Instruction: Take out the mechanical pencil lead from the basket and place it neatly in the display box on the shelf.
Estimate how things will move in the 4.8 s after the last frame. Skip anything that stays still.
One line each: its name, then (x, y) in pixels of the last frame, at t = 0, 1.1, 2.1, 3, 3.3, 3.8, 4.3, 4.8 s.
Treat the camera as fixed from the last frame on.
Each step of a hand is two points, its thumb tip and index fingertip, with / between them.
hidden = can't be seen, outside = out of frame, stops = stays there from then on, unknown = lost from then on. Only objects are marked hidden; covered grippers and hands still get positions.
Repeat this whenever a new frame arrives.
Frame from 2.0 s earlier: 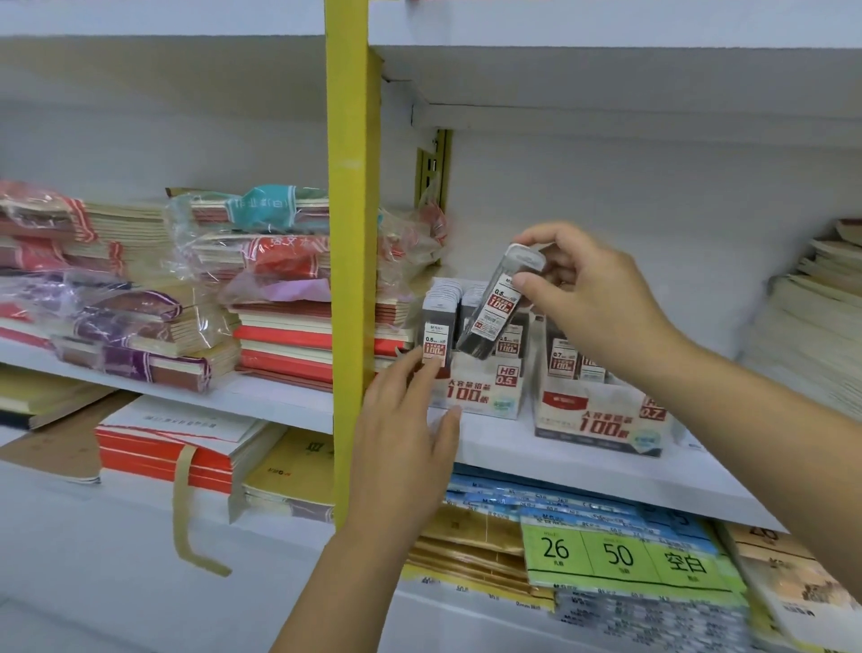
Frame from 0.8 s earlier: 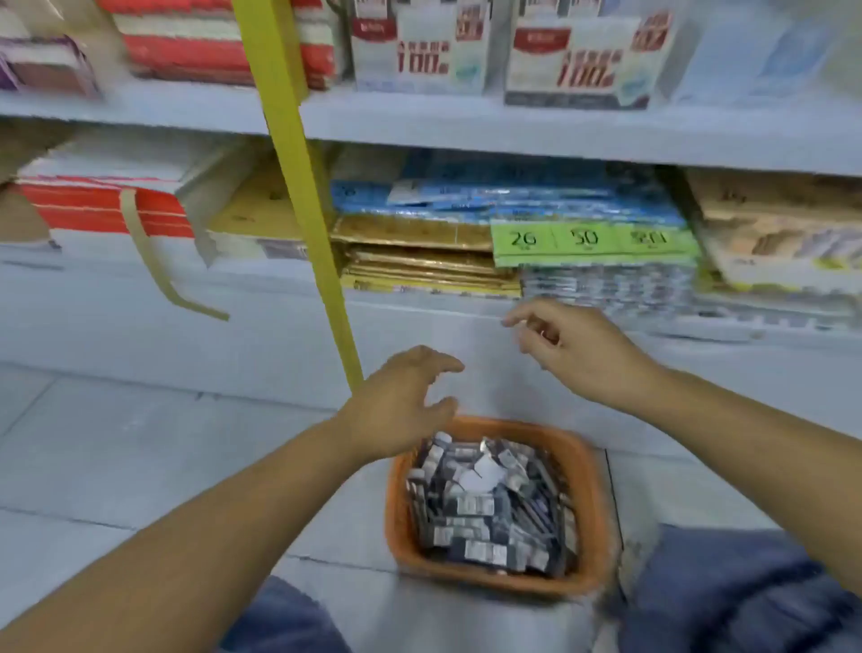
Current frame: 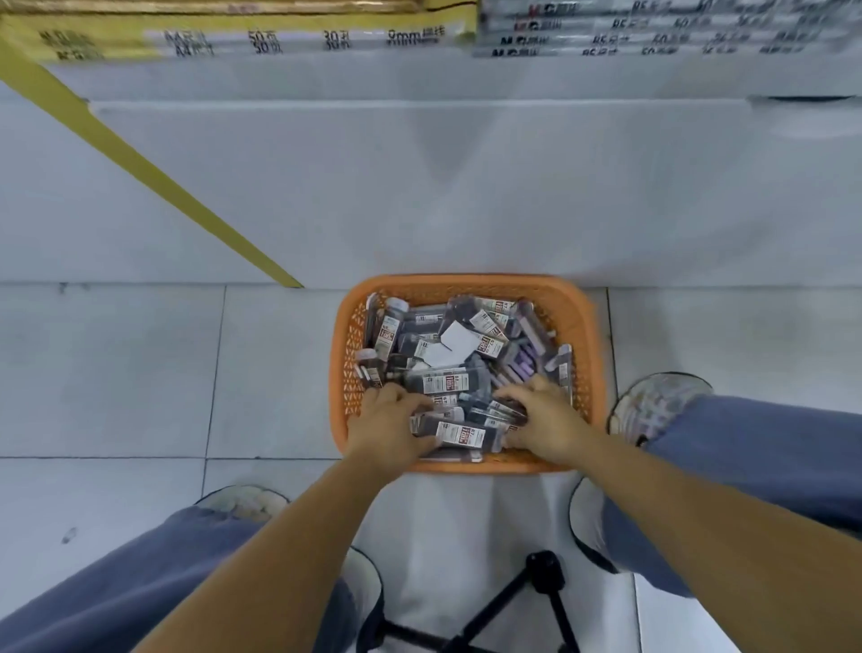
left hand: (441, 435)/(431, 400) (387, 366)/(383, 364) unknown
right hand: (497, 440)/(493, 392) (499, 362)/(496, 345) unknown

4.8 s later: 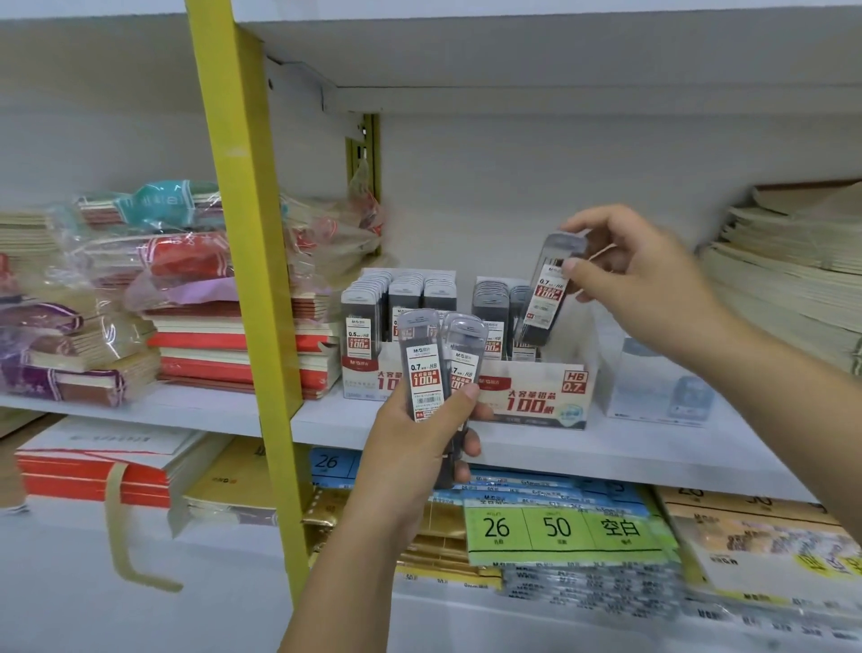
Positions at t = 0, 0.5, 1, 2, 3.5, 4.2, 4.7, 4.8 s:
0.7 pencil lead case: (550, 289) (526, 328) (527, 295) hidden hidden hidden hidden hidden
0.7 pencil lead case: (462, 370) (455, 377) (473, 383) (527, 330) hidden hidden hidden hidden
0.7 pencil lead case: (424, 377) (413, 384) (429, 390) (406, 385) (527, 323) (527, 327) stops
0.7 pencil lead case: hidden hidden hidden hidden (424, 385) (454, 383) (586, 273) (584, 278)
0.5 pencil lead case: hidden hidden hidden hidden hidden (423, 408) (442, 412) (440, 409)
bunch of pencil lead cases: (440, 388) (431, 395) (441, 401) (422, 395) (423, 403) (443, 405) hidden hidden
left hand: (472, 382)/(466, 385) (458, 391)/(452, 375) (475, 402)/(473, 381) (451, 394)/(441, 373) (438, 393)/(445, 391) (469, 400)/(466, 384) (463, 399)/(474, 380) (460, 392)/(473, 379)
right hand: (562, 262)/(557, 233) (529, 308)/(523, 284) (476, 353)/(481, 325) (523, 310)/(522, 294) (521, 301)/(520, 277) (497, 320)/(482, 311) (601, 242)/(615, 207) (592, 249)/(595, 220)

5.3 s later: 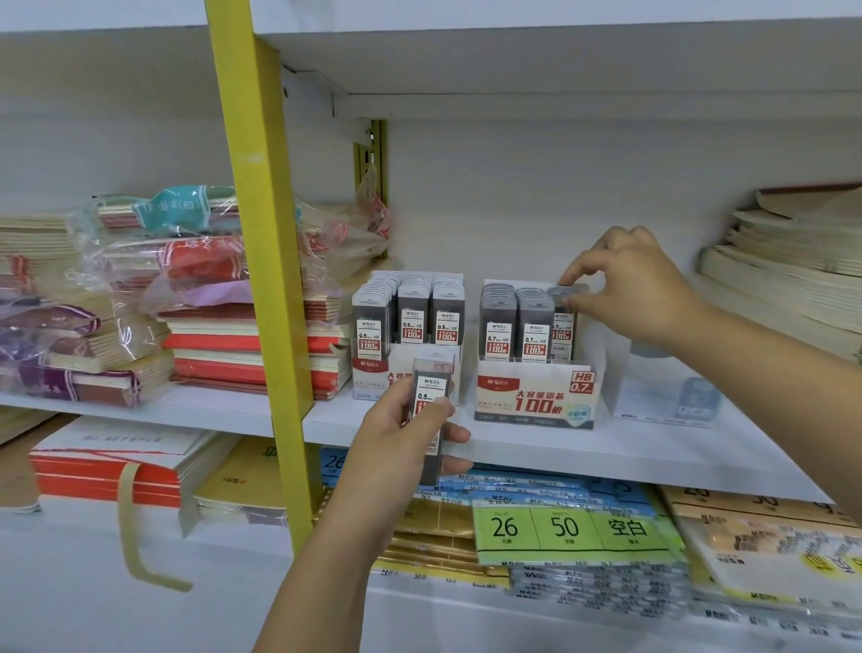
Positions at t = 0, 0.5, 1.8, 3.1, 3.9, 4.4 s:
0.5 pencil lead case: (431, 408) (423, 401) (412, 329) hidden hidden hidden
left hand: (439, 389)/(448, 372) (433, 396)/(440, 378) (380, 399)/(367, 340) outside outside outside
right hand: (555, 292)/(557, 281) (533, 269)/(525, 254) (408, 306)/(405, 271) outside outside outside

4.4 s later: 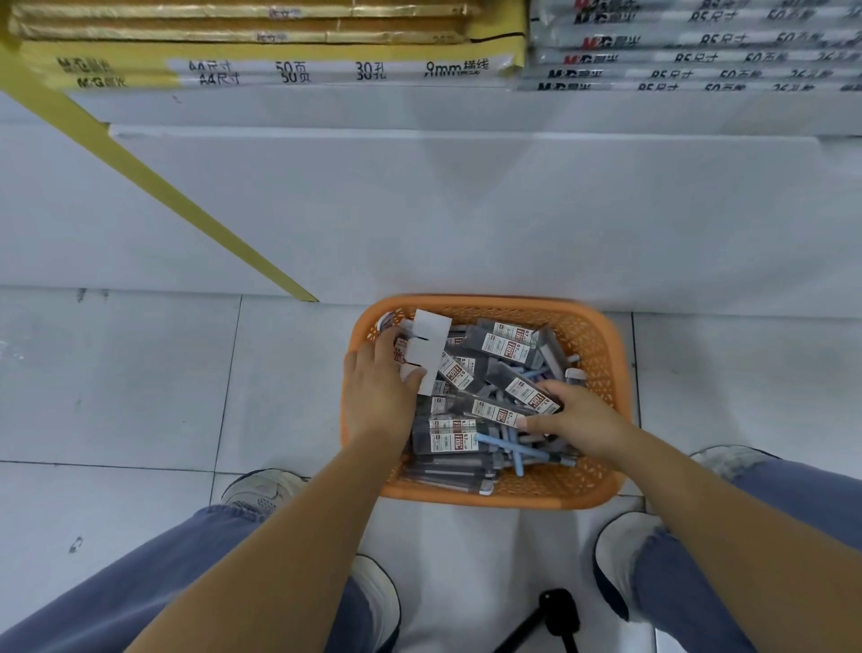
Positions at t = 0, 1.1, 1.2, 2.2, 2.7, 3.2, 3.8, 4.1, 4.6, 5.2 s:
bunch of pencil lead cases: hidden (429, 275) (438, 225) hidden hidden hidden hidden hidden hidden hidden
0.7 pencil lead case: (527, 392) (662, 348) (834, 311) hidden hidden hidden hidden hidden hidden hidden
left hand: (416, 364)/(393, 327) (430, 286)/(422, 289) (445, 224)/(436, 238) unknown
right hand: (517, 425)/(517, 400) (676, 356)/(674, 301) (762, 300)/(767, 233) unknown

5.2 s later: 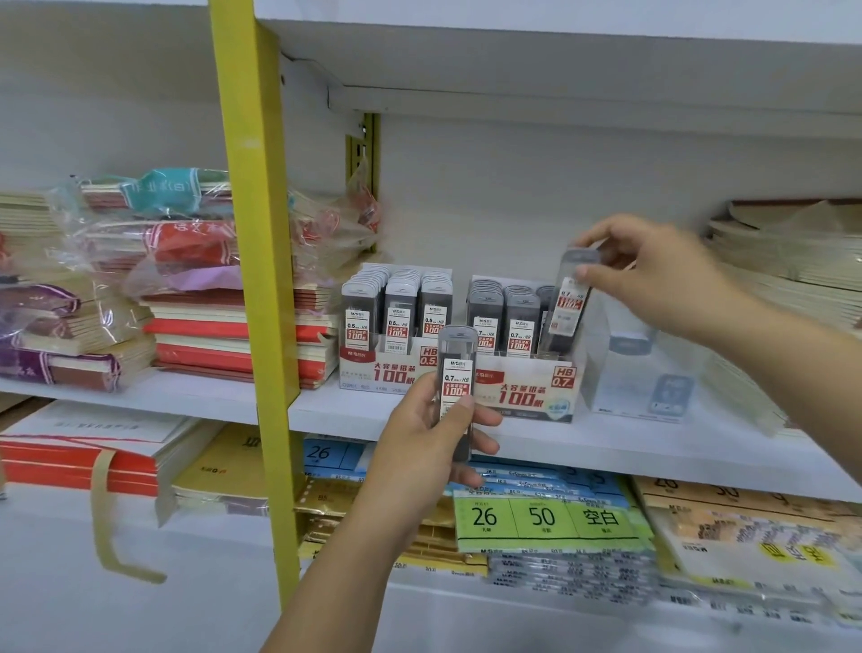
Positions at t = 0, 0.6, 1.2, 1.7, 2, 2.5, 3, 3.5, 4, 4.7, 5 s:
0.7 pencil lead case: (570, 304) (553, 330) (553, 330) hidden hidden hidden hidden hidden hidden hidden hidden
0.7 pencil lead case: (455, 388) (459, 382) (583, 282) (555, 329) (564, 336) stops
left hand: (469, 393)/(478, 372) (470, 389)/(479, 376) (497, 395)/(485, 331) (503, 420)/(494, 347) (480, 447)/(486, 405) outside outside outside outside outside outside
right hand: (568, 267)/(570, 250) (543, 286)/(534, 275) (585, 249)/(602, 223) (548, 312)/(552, 286) (589, 299)/(589, 291) outside outside outside outside outside outside

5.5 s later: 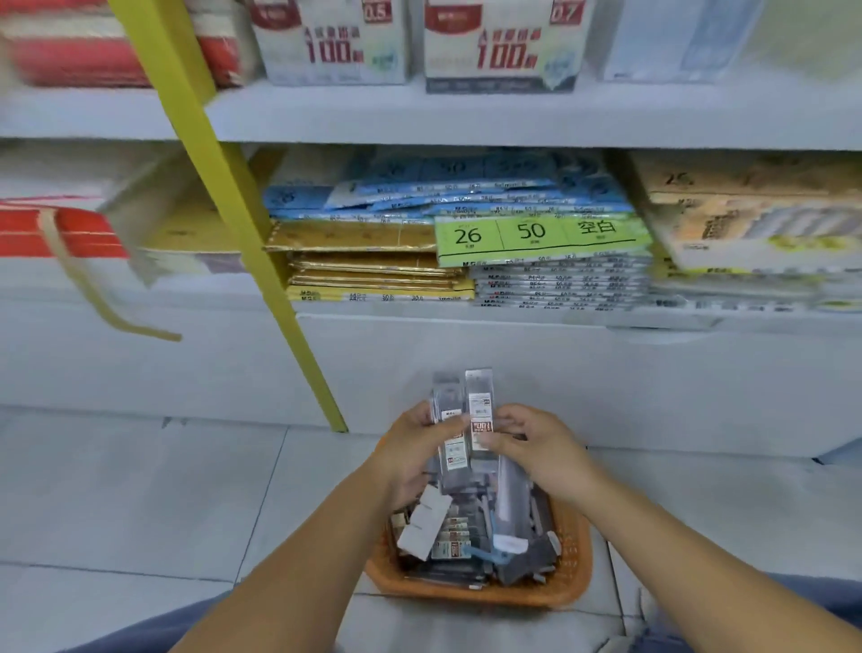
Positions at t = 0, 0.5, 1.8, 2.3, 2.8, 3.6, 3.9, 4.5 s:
bunch of pencil lead cases: (453, 434) (449, 346) (393, 280) (460, 239) (324, 114) (241, 96) (262, 115) (277, 130)
0.5 pencil lead case: (512, 505) (542, 409) (543, 220) (558, 220) outside outside outside outside
0.7 pencil lead case: (481, 415) (475, 313) (423, 256) (490, 212) (349, 85) (262, 58) (279, 66) (380, 33)
left hand: (473, 417)/(473, 409) (478, 315)/(480, 298) (428, 247)/(433, 222) (493, 200)/(493, 175) (337, 62)/(334, 51) (244, 39)/(243, 20) (282, 65)/(280, 46) (298, 62)/(301, 58)
right hand: (472, 433)/(471, 417) (476, 334)/(463, 318) (531, 229)/(517, 231) (541, 217)/(576, 101) outside outside (277, 75)/(280, 40) (414, 62)/(421, 47)

